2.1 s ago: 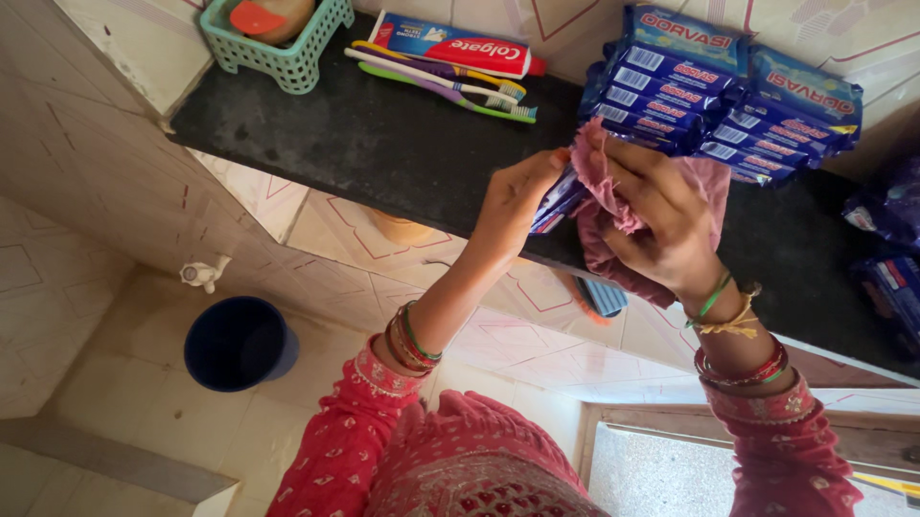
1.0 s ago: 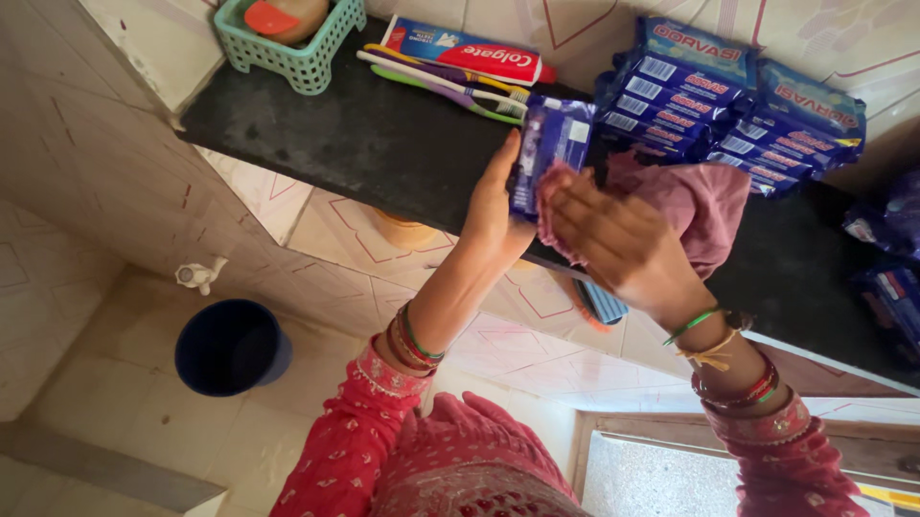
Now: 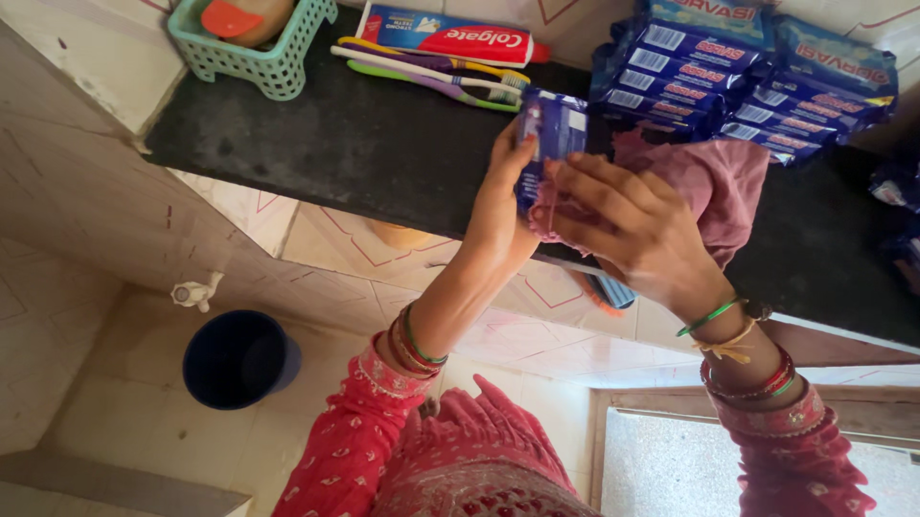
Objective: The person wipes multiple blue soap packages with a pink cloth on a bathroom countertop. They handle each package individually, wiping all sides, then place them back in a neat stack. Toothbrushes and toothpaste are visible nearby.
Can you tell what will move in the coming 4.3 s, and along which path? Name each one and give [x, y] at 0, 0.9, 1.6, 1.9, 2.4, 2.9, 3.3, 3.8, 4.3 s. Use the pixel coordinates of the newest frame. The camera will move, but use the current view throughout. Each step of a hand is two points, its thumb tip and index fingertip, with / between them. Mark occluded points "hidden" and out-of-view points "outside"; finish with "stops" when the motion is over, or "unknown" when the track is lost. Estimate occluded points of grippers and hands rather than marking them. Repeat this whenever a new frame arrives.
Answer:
pink cloth: [693, 191] [677, 196] [674, 195] [685, 196] [696, 198] [643, 234] [658, 248] [794, 210] [768, 172]
blue soap package: [552, 144] [576, 178] [581, 182] [586, 172] [576, 145] [634, 136] [726, 151] [728, 115] [686, 179]
left hand: [524, 141]/[536, 113] [545, 143]/[579, 148] [554, 149]/[589, 144] [552, 146]/[577, 121] [554, 145]/[552, 96] [643, 169]/[621, 86] [685, 196]/[736, 107] [659, 185]/[731, 132] [662, 205]/[666, 131]
right hand: [577, 241]/[559, 224] [618, 216]/[614, 181] [629, 207]/[635, 156] [596, 246]/[583, 234] [590, 209]/[576, 170] [656, 190]/[654, 128] [733, 167]/[754, 124] [678, 217]/[682, 181] [793, 192]/[824, 122]

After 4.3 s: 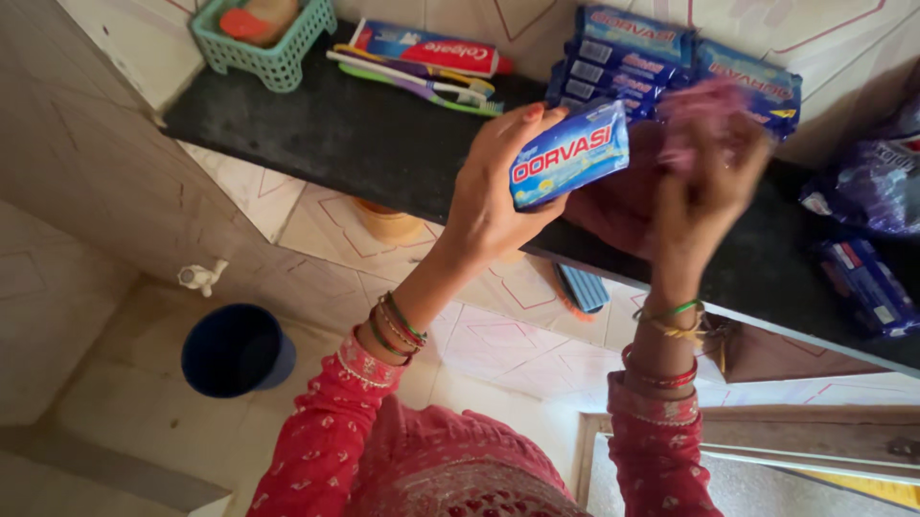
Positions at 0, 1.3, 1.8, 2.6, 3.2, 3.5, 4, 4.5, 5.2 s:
pink cloth: [661, 158] [599, 162] [587, 167] [592, 170] [586, 170] [586, 171] [567, 192] [597, 178] [594, 176]
blue soap package: [569, 154] hidden [483, 136] [495, 160] [500, 174] [512, 164] [487, 129] [464, 97] [521, 162]
left hand: [562, 183]/[536, 105] [517, 175]/[503, 110] [505, 166]/[409, 80] [495, 189]/[474, 125] [499, 212]/[510, 129] [486, 230]/[505, 153] [501, 164]/[366, 109] [467, 128]/[314, 69] [511, 205]/[416, 77]
right hand: [685, 177]/[701, 112] [497, 170]/[485, 140] [509, 197]/[506, 173] [504, 154]/[509, 117] [486, 162]/[501, 127] [550, 145]/[531, 113] [499, 201]/[513, 177] [544, 175]/[532, 135] [509, 201]/[521, 145]

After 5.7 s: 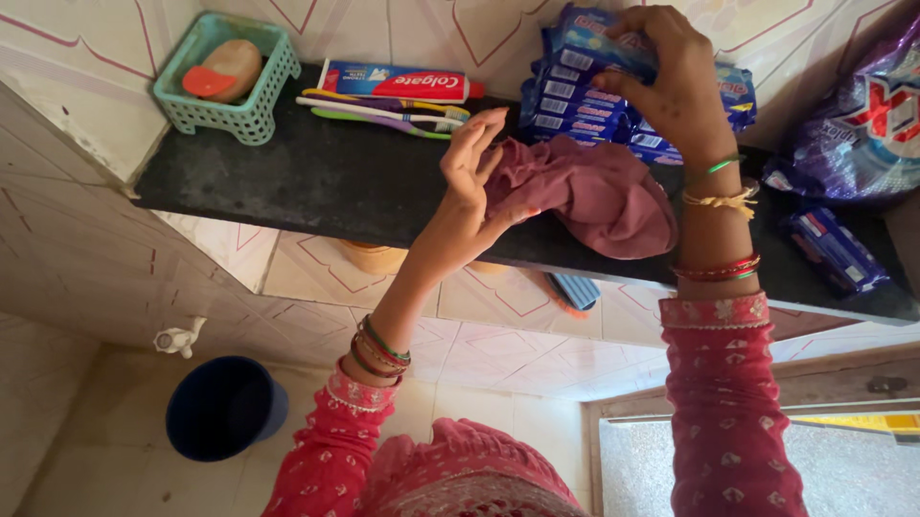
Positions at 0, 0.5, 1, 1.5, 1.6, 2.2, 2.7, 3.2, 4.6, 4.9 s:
pink cloth: [586, 190] [586, 190] [586, 190] [586, 190] [586, 190] [586, 190] [542, 187] [573, 151] [606, 201] [604, 199]
blue soap package: [835, 250] [835, 250] [838, 228] [771, 161] [721, 121] [529, 142] [424, 152] [493, 178] [495, 211] [502, 199]
left hand: [536, 210]/[482, 124] [546, 218]/[498, 138] [563, 215]/[533, 138] [563, 207]/[533, 125] [563, 206]/[532, 118] [513, 172]/[472, 100] [427, 147]/[370, 96] [459, 140]/[496, 126] [471, 161]/[498, 138] [482, 157]/[508, 157]
right hand: [600, 86]/[618, 38] [652, 84]/[668, 39] [812, 254]/[854, 211] [722, 199]/[810, 119] [665, 182]/[776, 89] [521, 169]/[580, 126] [521, 205]/[525, 148] [583, 126]/[592, 103] [508, 183]/[496, 157] [517, 167]/[512, 151]

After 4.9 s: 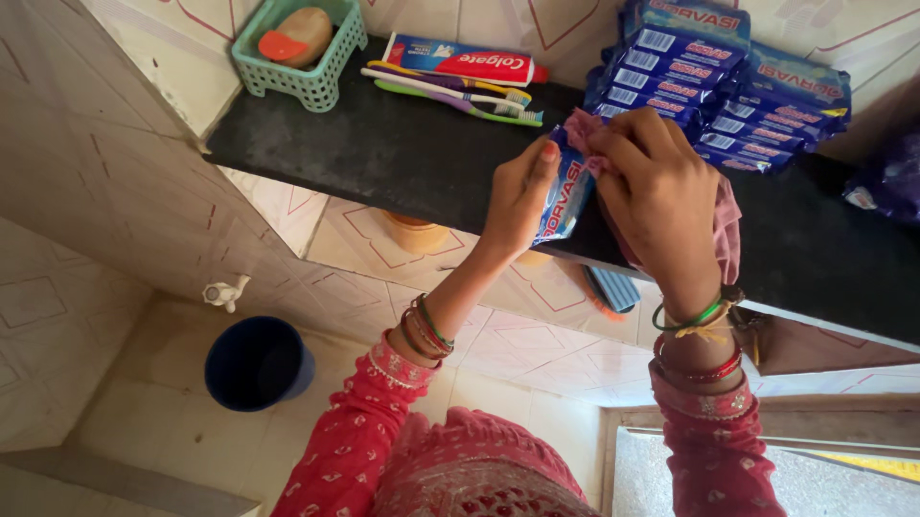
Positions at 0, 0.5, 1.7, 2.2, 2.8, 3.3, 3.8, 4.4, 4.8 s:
pink cloth: [676, 205] [668, 212] [644, 218] [650, 200] [650, 209] [656, 217] [664, 204] [663, 213] [664, 218]
blue soap package: [563, 194] [563, 189] [530, 164] [563, 190] [546, 159] [538, 152] [551, 193] [557, 210] [558, 214]
left hand: [550, 149]/[574, 151] [541, 157]/[567, 162] [484, 120]/[537, 143] [543, 116]/[605, 120] [494, 111]/[580, 72] [479, 118]/[560, 71] [516, 125]/[591, 95] [546, 161]/[590, 114] [552, 152]/[596, 128]
right hand: [589, 162]/[587, 145] [602, 179]/[601, 151] [554, 250]/[553, 223] [597, 169]/[602, 134] [568, 206]/[571, 172] [559, 248]/[545, 218] [577, 186]/[570, 150] [595, 191]/[592, 158] [595, 191]/[598, 161]

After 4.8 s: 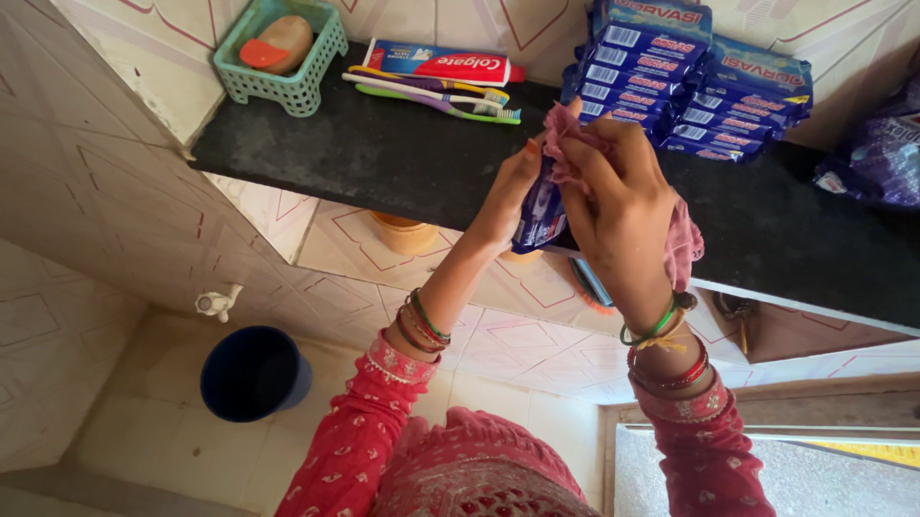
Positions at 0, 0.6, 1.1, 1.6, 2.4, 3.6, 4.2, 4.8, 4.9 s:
pink cloth: [640, 204] [641, 217] [642, 204] [639, 196] [643, 220] [645, 210] [626, 200] [658, 203] [670, 201]
blue soap package: [540, 205] [521, 172] [543, 174] [553, 183] [519, 151] [543, 143] [568, 143] [609, 149] [616, 142]
left hand: [531, 144]/[575, 120] [481, 126]/[501, 98] [516, 130]/[510, 110] [530, 133]/[530, 106] [476, 121]/[486, 111] [526, 128]/[512, 111] [549, 130]/[546, 106] [580, 157]/[571, 151] [579, 144]/[569, 146]
right hand: [571, 179]/[572, 149] [548, 191]/[547, 153] [581, 166]/[577, 132] [596, 150]/[594, 116] [528, 237]/[520, 220] [546, 212]/[539, 196] [616, 169]/[628, 159] [685, 127]/[696, 132] [701, 127]/[715, 125]

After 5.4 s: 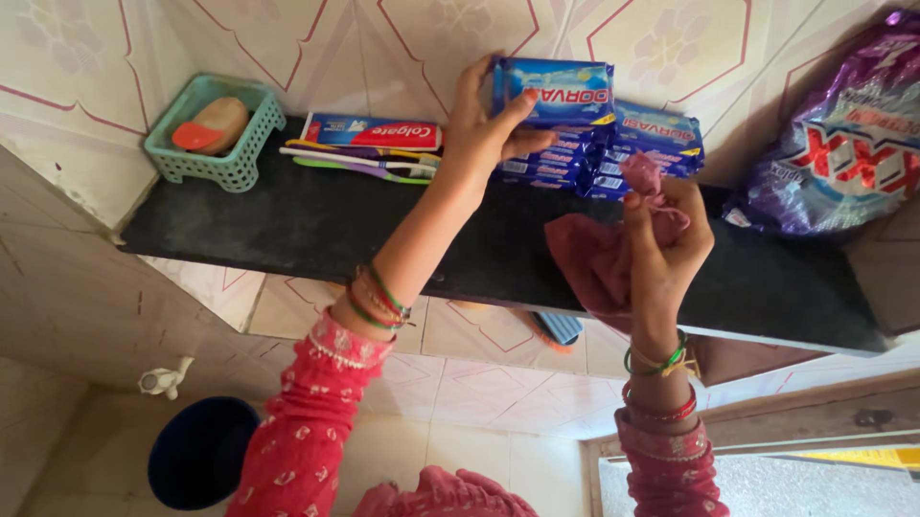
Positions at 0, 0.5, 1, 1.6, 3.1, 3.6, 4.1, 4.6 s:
pink cloth: [607, 251] [602, 258] [659, 263] [683, 236] [637, 262] stops
blue soap package: [545, 96] [545, 96] [545, 96] [545, 96] [569, 99] [582, 100] [634, 102] [652, 101]
blue soap package: [555, 93] [644, 85] [697, 113] [677, 112] [663, 122] [675, 117] [727, 121] [747, 121]
stack of blue soap packages: [597, 151] [597, 151] [597, 151] [597, 151] [603, 156] [615, 153] [664, 156] [684, 155]
left hand: [529, 94]/[503, 60] [628, 91]/[615, 56] [656, 125]/[663, 97] [677, 118]/[647, 113] [579, 179]/[523, 81] [593, 187]/[543, 80] [635, 195]/[589, 85] [641, 203]/[609, 94]
right hand: [631, 192]/[644, 192] [636, 208]/[650, 206] [698, 205]/[728, 197] [694, 152]/[715, 133] [634, 209]/[714, 114] [649, 183]/[710, 105] [690, 183]/[763, 110] [707, 188]/[800, 102]

